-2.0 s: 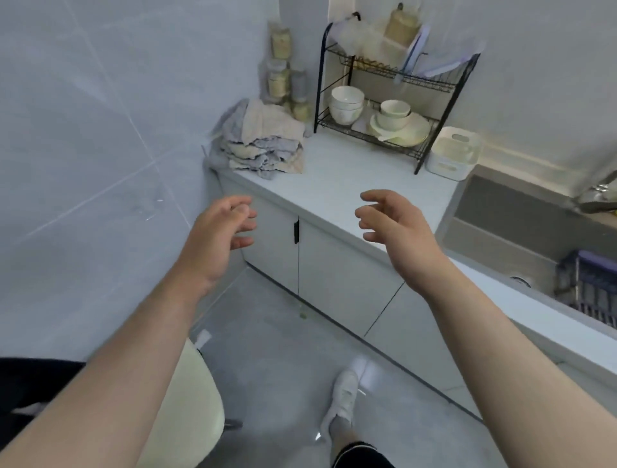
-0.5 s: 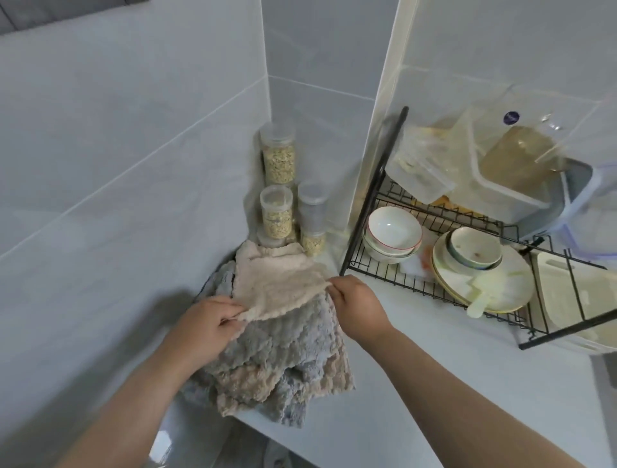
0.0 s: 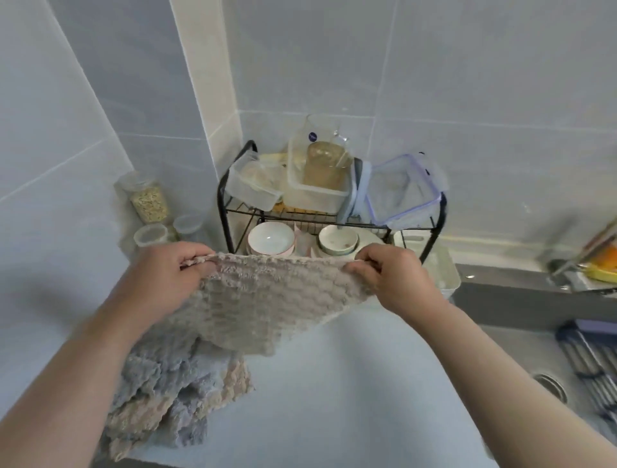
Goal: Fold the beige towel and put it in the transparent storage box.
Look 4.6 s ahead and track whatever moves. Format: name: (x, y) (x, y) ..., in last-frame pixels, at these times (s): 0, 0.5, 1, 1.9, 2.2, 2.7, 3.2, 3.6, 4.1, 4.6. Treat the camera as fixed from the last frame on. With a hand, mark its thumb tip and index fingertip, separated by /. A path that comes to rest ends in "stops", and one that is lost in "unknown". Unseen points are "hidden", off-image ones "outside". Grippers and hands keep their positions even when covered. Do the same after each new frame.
beige textured towel: (270, 299) (425, 322) (373, 395) (357, 380) (367, 407) (367, 425) (382, 432) (412, 402) (380, 388) (376, 387)
left hand: (219, 264)/(224, 258) (336, 310)/(347, 305) (313, 446)/(303, 445) (303, 322)/(305, 322) (294, 420)/(296, 418) (281, 450)/(283, 454) (367, 446)/(356, 378) (387, 414)/(370, 357) (303, 397)/(292, 371) (301, 395)/(292, 365)
right hand: (347, 263)/(356, 271) (488, 330)/(479, 334) (430, 464)/outside (412, 333)/(403, 329) (435, 435)/(424, 429) (440, 467)/(424, 464) (423, 415)/(430, 423) (458, 392)/(453, 389) (386, 364)/(385, 345) (405, 382)/(413, 387)

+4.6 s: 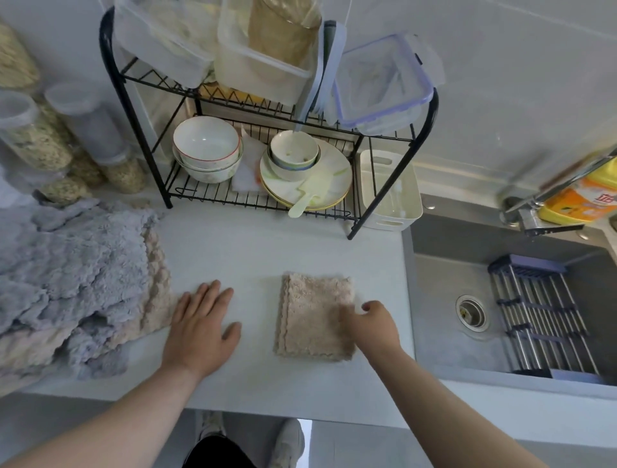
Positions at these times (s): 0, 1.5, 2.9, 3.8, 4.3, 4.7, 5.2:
beige textured towel: (315, 317) (278, 297) hidden outside outside outside outside
left hand: (234, 322)/(226, 291) (247, 248)/(256, 261) outside outside outside outside outside
right hand: (347, 310)/(354, 313) (328, 275)/(319, 285) unknown

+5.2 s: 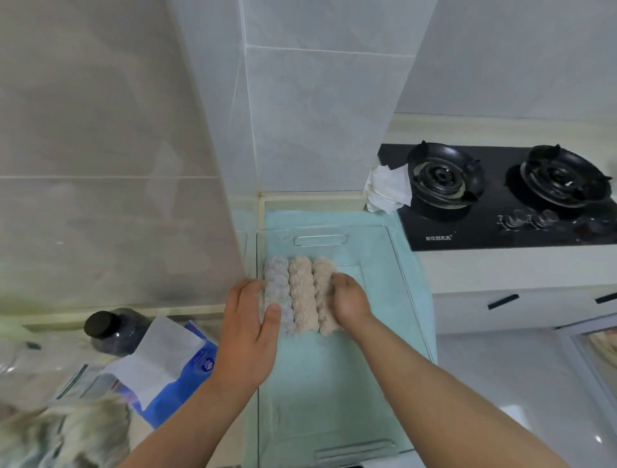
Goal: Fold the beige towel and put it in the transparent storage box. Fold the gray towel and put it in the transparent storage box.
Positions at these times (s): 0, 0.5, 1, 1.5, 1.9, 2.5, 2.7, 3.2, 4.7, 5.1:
beige textured towel: (325, 295) (315, 295) (322, 296) (334, 317) (334, 317) (334, 317) hidden hidden hidden hidden
left hand: (273, 303)/(266, 283) (261, 301)/(266, 286) (260, 299)/(268, 288) (220, 299)/(239, 294) outside unknown
right hand: (339, 276)/(329, 293) (323, 281)/(312, 269) (329, 275)/(322, 274) (345, 240)/(334, 244) (346, 352)/(336, 358) unknown

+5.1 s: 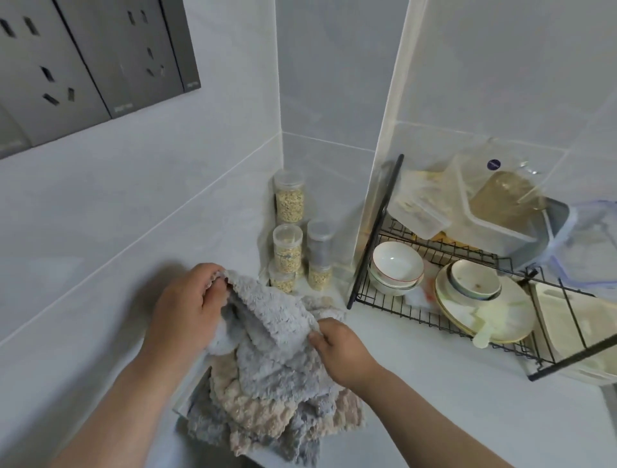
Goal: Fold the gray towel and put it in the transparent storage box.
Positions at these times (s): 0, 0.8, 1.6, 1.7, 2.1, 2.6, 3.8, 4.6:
gray textured towel: (275, 333) (474, 349) outside outside (468, 466) (476, 454) outside (508, 452)
left hand: (217, 279)/(222, 275) (460, 289)/(445, 306) outside/(460, 430) outside/(455, 421) (428, 383)/(426, 364) (427, 357)/(428, 353) outside outside/(507, 411)
right hand: (310, 331)/(320, 349) (579, 367)/(563, 388) outside outside (584, 466)/(581, 462) (578, 424)/(572, 419) outside outside/(591, 454)

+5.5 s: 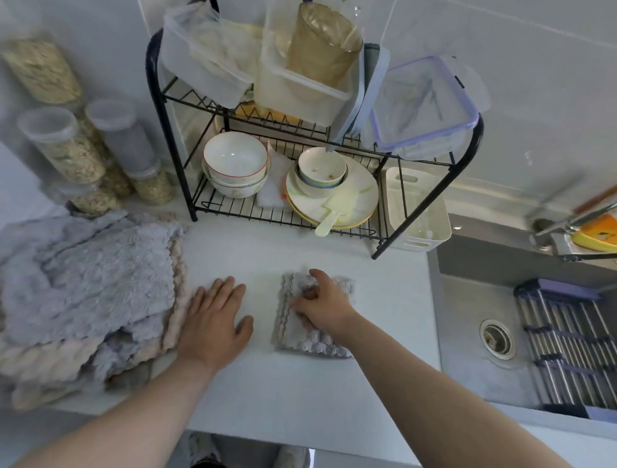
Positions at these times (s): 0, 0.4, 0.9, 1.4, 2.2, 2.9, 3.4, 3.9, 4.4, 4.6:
gray textured towel: (310, 318) (321, 312) (348, 327) (351, 295) (470, 376) hidden hidden hidden outside outside
left hand: (245, 318)/(238, 289) (298, 311)/(295, 270) (344, 320)/(340, 270) (347, 297)/(348, 265) (480, 418)/(463, 300) unknown
right hand: (294, 302)/(306, 271) (343, 318)/(353, 326) (381, 330)/(381, 317) (387, 309)/(379, 280) (528, 414)/(551, 379) unknown

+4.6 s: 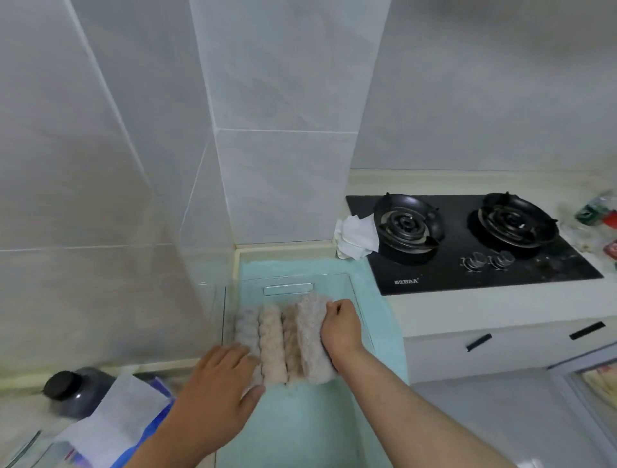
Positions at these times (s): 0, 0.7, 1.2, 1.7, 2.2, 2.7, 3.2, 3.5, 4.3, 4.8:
gray textured towel: (314, 338) (316, 342) (306, 341) (309, 342) (314, 341) (315, 340) (339, 356) (339, 356) hidden hidden
left hand: (260, 386)/(254, 376) (270, 391)/(294, 363) (259, 375)/(277, 348) (271, 383)/(298, 353) (284, 391)/(294, 352) (272, 365)/(280, 343) (154, 399)/(177, 383) outside unknown
right hand: (335, 305)/(329, 313) (315, 330)/(306, 333) (321, 325)/(313, 323) (332, 312)/(319, 330) (333, 314)/(319, 326) (321, 306)/(323, 310) (339, 309)/(319, 318) outside unknown

